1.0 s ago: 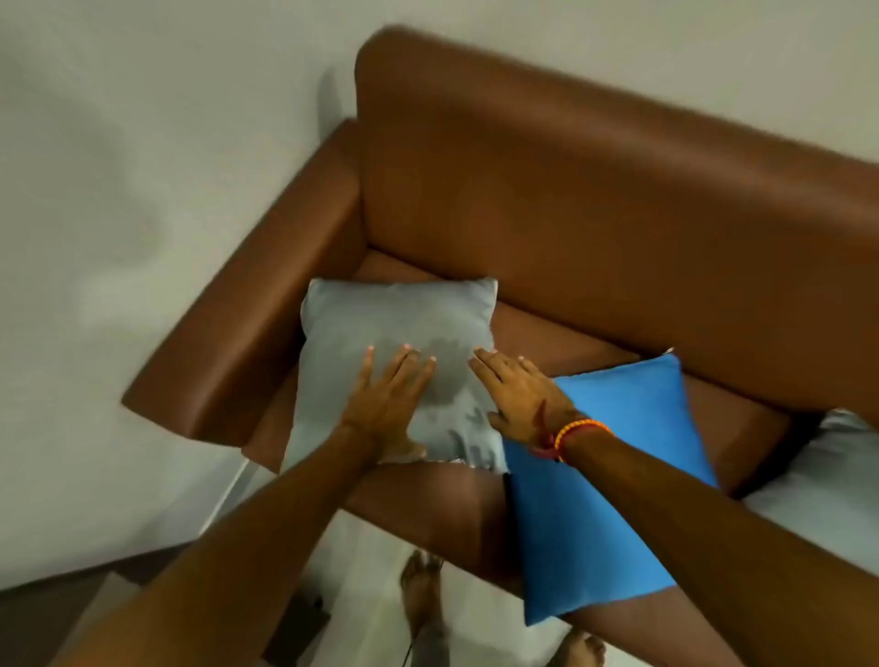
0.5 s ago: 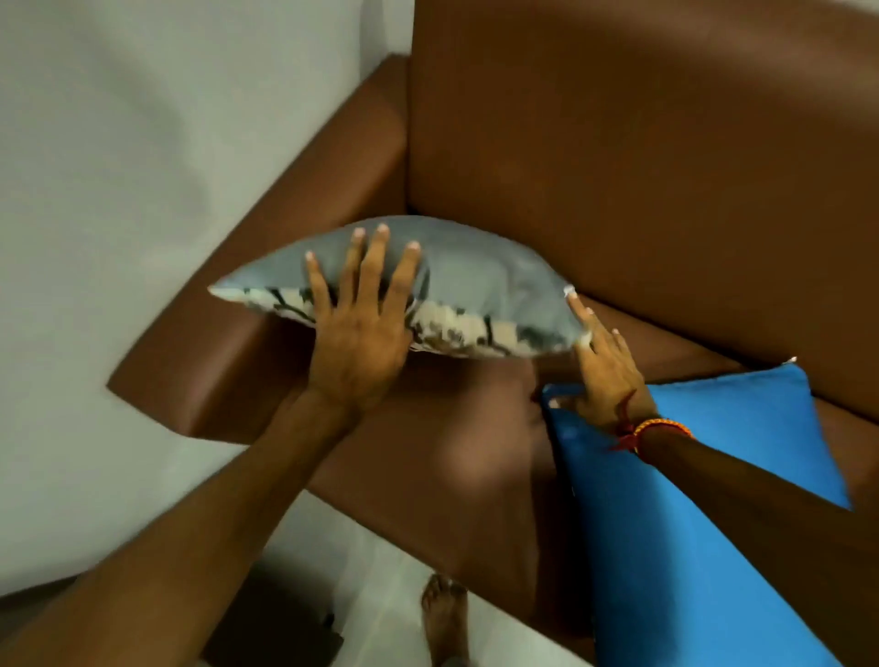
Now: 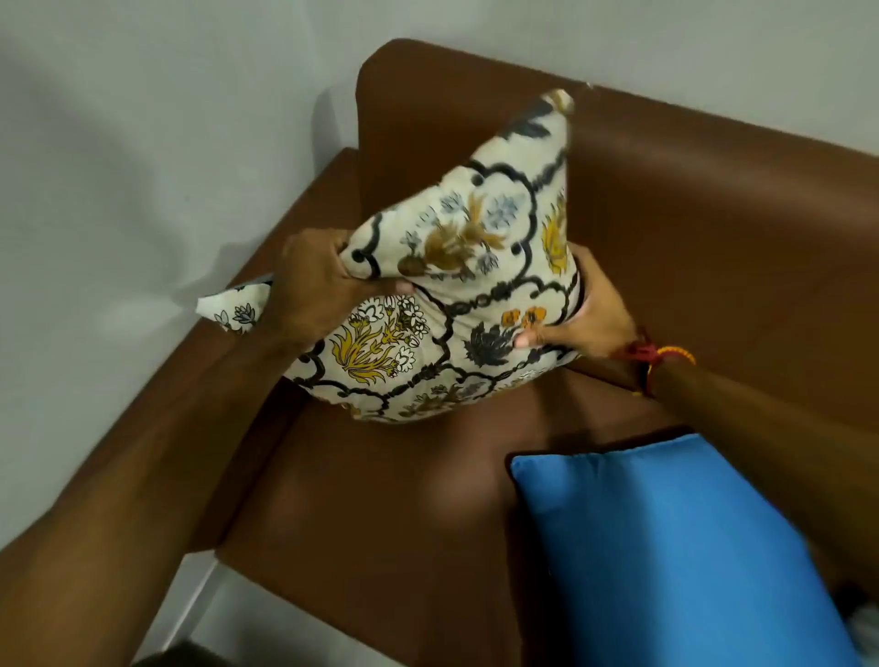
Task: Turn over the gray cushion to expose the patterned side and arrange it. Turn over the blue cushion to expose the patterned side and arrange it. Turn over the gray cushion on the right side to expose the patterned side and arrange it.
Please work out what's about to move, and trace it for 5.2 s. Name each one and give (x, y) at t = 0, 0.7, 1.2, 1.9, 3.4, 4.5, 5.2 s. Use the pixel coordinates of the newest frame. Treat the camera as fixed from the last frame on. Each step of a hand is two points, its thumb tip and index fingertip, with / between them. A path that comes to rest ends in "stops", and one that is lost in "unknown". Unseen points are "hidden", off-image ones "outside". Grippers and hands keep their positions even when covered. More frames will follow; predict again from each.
gray cushion with cream floral side: (437, 292) (515, 279) (511, 288) stops
blue cushion with fan-patterned side: (673, 564) (673, 564) (664, 580) (791, 454) (800, 386) stops
left hand: (417, 294)/(396, 250) (450, 276)/(416, 234) (544, 581)/(621, 549) (844, 502)/(746, 413) outside outside outside
right hand: (513, 344)/(549, 244) (548, 312)/(620, 218) (676, 566)/(700, 443) outside outside outside outside

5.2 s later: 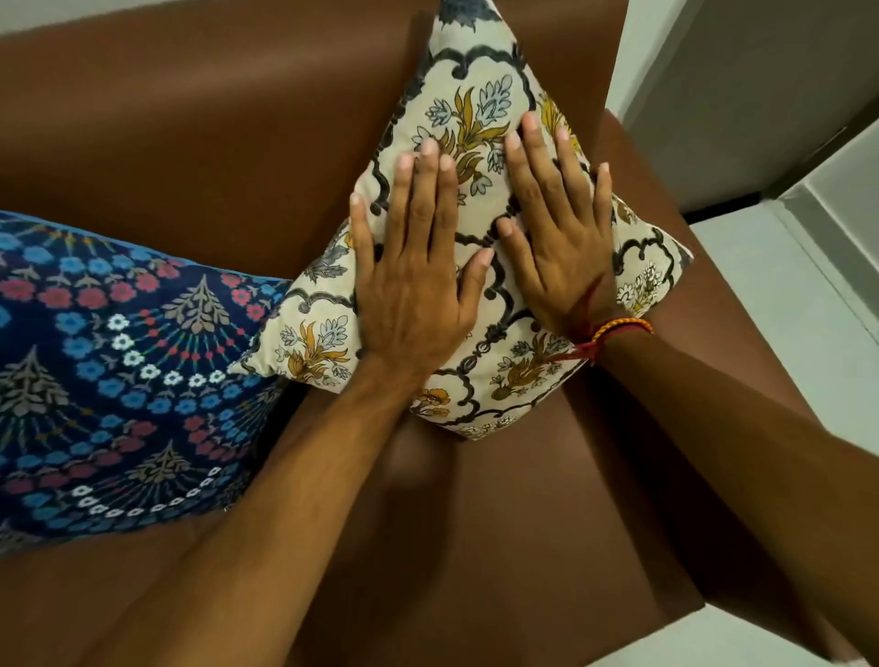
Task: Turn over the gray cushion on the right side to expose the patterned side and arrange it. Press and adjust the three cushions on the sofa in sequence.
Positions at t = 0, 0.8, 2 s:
blue cushion with fan-patterned side: (117, 378) outside outside
gray cushion with cream floral side: (477, 254) (371, 324) outside
left hand: (480, 241)/(434, 163) (173, 291)/(89, 216) outside
right hand: (507, 213)/(518, 141) (354, 196)/(385, 112) outside

